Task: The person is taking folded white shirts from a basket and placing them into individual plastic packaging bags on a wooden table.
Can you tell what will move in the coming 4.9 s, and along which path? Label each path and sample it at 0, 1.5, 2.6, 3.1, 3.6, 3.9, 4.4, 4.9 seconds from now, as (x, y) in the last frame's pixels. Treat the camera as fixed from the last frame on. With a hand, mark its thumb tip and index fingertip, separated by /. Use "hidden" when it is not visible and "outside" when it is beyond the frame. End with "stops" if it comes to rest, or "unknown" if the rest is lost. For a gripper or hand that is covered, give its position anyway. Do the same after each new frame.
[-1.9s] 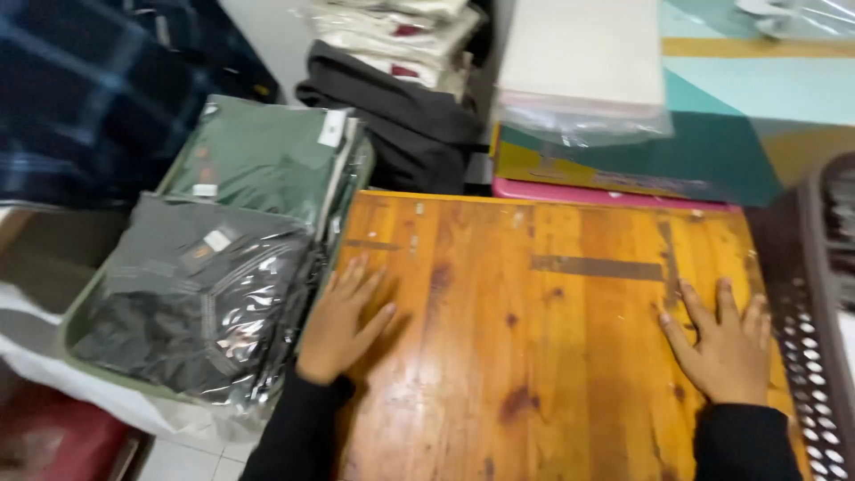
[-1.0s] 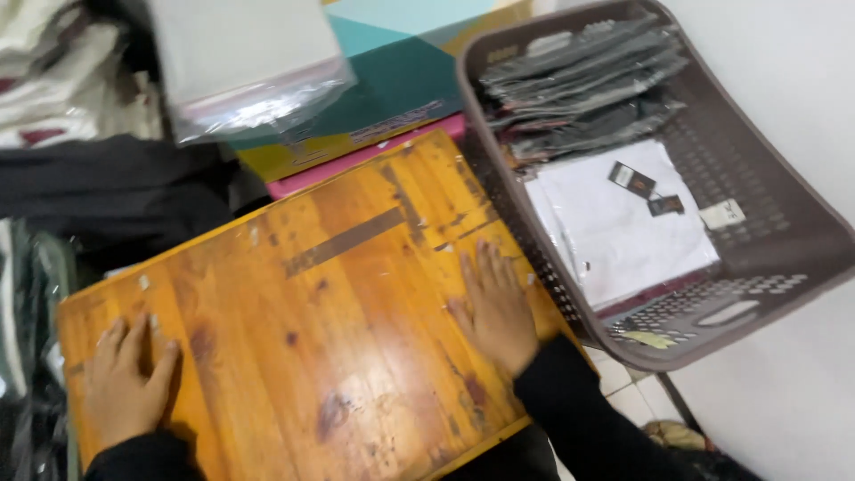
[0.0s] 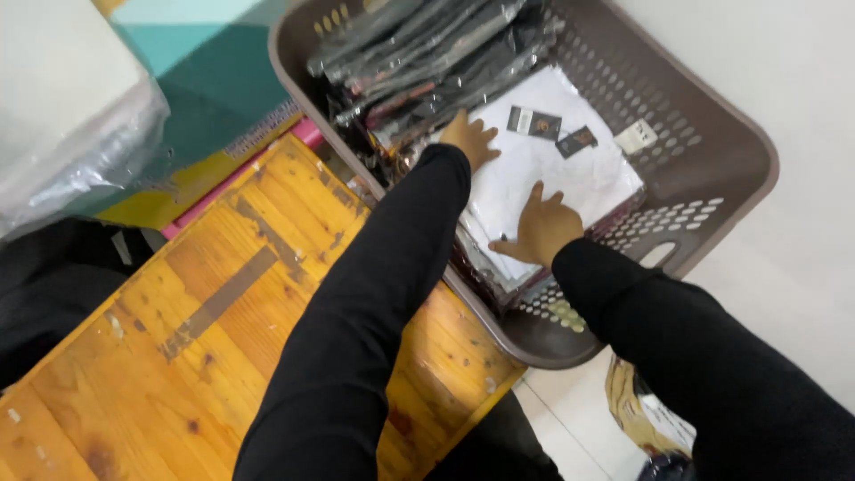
folded white shirt with black tags: (537, 174) (298, 426) (357, 308) (286, 350) (301, 374) (308, 366) (188, 436) (152, 466)
clear plastic bag: (537, 174) (287, 435) (339, 318) (261, 370) (266, 407) (280, 393) (372, 306) (314, 314)
left hand: (464, 159)/(499, 154) (218, 480)/(222, 442) outside (190, 467)/(181, 451) outside (186, 477)/(185, 456) outside outside
right hand: (489, 248)/(540, 188) (329, 366)/(362, 300) (410, 276)/(408, 262) (361, 335)/(352, 284) (379, 313)/(384, 286) (381, 308)/(389, 290) (436, 245)/(431, 259) (389, 286)/(379, 271)

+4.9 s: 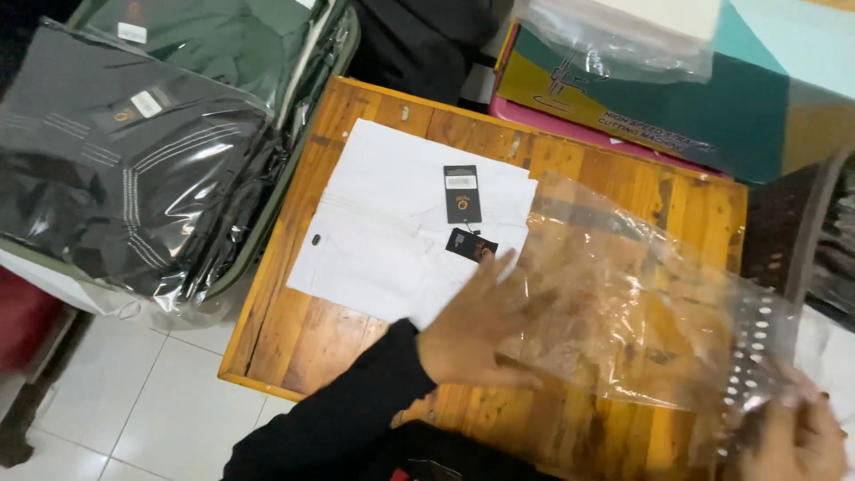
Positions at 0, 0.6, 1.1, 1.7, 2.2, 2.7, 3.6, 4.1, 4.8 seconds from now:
folded white shirt with black tags: (412, 224) (412, 224) (412, 224) (412, 224) (412, 224) (412, 224) (412, 224) (412, 224) (457, 236)
clear plastic bag: (641, 307) (622, 334) (402, 368) (272, 368) (58, 355) (136, 267) hidden hidden hidden
left hand: (538, 391)/(554, 294) (582, 405)/(613, 323) (340, 401)/(337, 370) (261, 443)/(242, 378) (95, 375)/(16, 349) (182, 285)/(140, 262) (147, 279)/(141, 269) (56, 345)/(20, 338) (363, 284)/(374, 244)
right hand: (787, 385)/(773, 362) (622, 366)/(641, 352) (407, 416)/(433, 410) (281, 407)/(284, 357) (157, 389)/(129, 360) (168, 382)/(154, 350) (199, 385)/(212, 367) (173, 383)/(183, 381) (471, 349)/(457, 310)

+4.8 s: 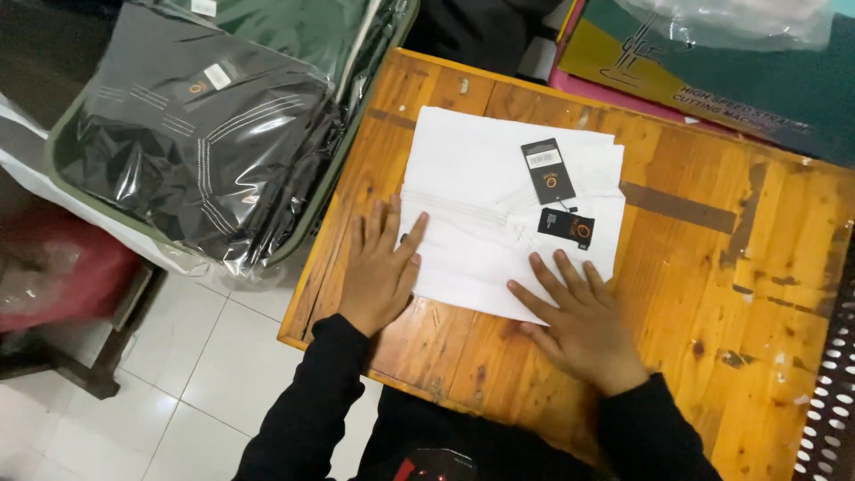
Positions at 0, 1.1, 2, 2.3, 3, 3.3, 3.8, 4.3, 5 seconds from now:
folded white shirt with black tags: (512, 211) (557, 240) (526, 302) (532, 303) stops
left hand: (414, 256)/(427, 216) (560, 380)/(546, 303) (510, 272)/(513, 251) (501, 276)/(482, 239) (537, 327)/(535, 294) (532, 319)/(532, 299) (494, 199)/(511, 174) (490, 219)/(478, 193) (489, 193)/(484, 175)
right hand: (522, 327)/(509, 287) (651, 267)/(645, 229) (598, 240)/(608, 210) (589, 236)/(593, 202) (596, 246)/(596, 222) (570, 282)/(578, 258) (595, 248)/(595, 208) (631, 239)/(636, 216) (627, 238)/(633, 213)

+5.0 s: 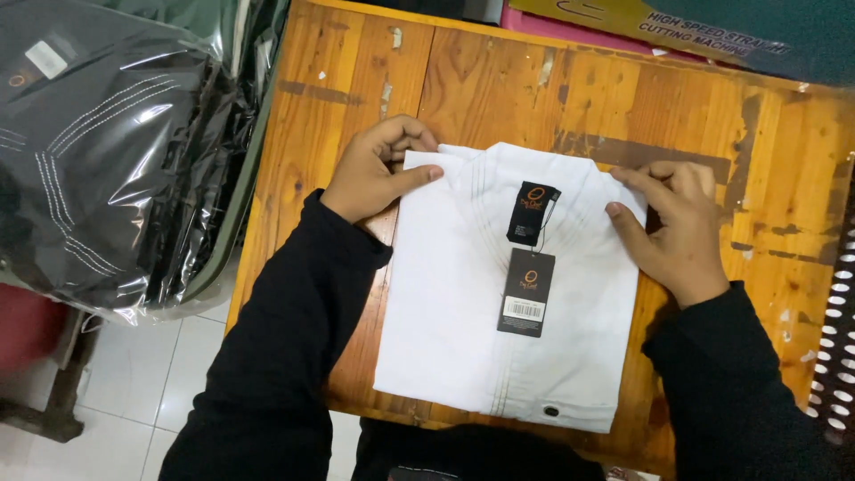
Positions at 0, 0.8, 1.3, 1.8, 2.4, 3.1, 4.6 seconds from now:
folded white shirt with black tags: (512, 285) (507, 289) (508, 249) stops
left hand: (442, 172)/(434, 150) (454, 195)/(463, 158) (449, 181)/(426, 169) (571, 12)/(562, 5) outside outside outside
right hand: (611, 203)/(616, 173) (613, 201)/(614, 175) (612, 193)/(623, 204) (654, 5)/outside outside outside outside

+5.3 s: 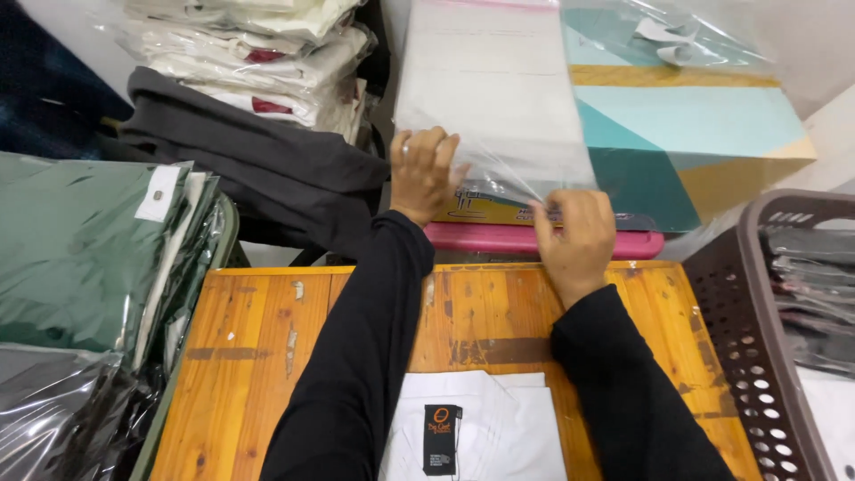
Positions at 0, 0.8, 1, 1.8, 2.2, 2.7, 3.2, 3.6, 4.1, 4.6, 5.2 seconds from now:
clear plastic bag: (494, 134) (585, 334) (572, 364) (374, 473) (343, 402) (362, 375) (336, 401) (337, 383) (339, 390) (351, 423) (384, 362)
left hand: (466, 160)/(455, 135) (454, 194)/(457, 143) (440, 213)/(450, 188) outside/(356, 424) (292, 445)/(281, 365) outside/(341, 407) outside/(389, 450) outside/(385, 449) outside/(392, 441) (302, 478)/(314, 418) (271, 470)/(270, 365)
right hand: (540, 201)/(548, 198) (671, 457)/(660, 436) outside outside (496, 374)/(509, 349) (539, 370)/(536, 356) outside (464, 453)/(458, 450) (455, 459)/(447, 463) outside/(446, 451) (493, 430)/(473, 412)

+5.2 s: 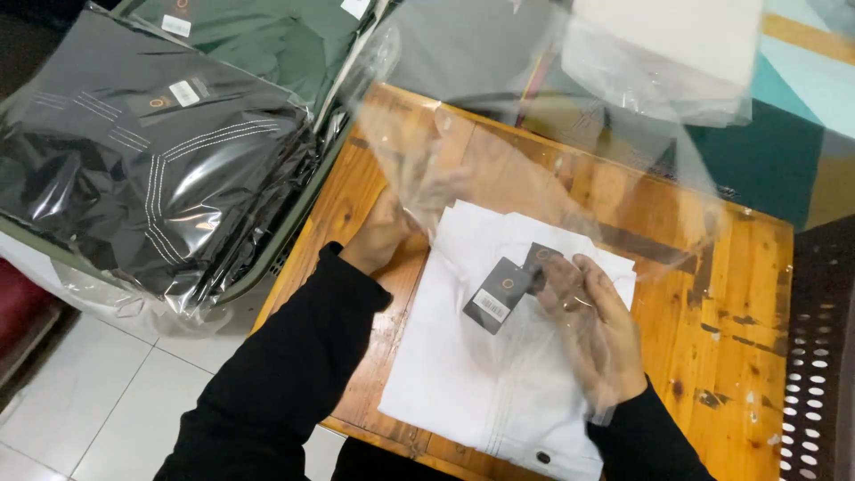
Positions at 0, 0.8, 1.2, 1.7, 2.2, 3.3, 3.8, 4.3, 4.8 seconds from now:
folded white shirt with black tags: (508, 341) (508, 341) (510, 335) (607, 393) (631, 411) (574, 365) (577, 360) (579, 351) (581, 345)
clear plastic bag: (528, 187) (454, 200) (442, 188) (433, 201) (451, 204) (441, 207) (442, 208) (446, 204) (453, 201)
left hand: (421, 229)/(427, 162) (369, 151)/(308, 110) (486, 286)/(509, 238) (478, 260)/(494, 226) (488, 265)/(508, 237) (492, 291)/(511, 244) (496, 333)/(527, 266) (507, 321)/(529, 265) (466, 267)/(497, 237)
right hand: (592, 273)/(578, 258) (527, 306)/(529, 264) (454, 410)/(475, 337) outside/(605, 449) (663, 320)/(682, 295) (592, 265)/(624, 246) (555, 324)/(575, 307) (479, 436)/(497, 359) (495, 397)/(483, 368)

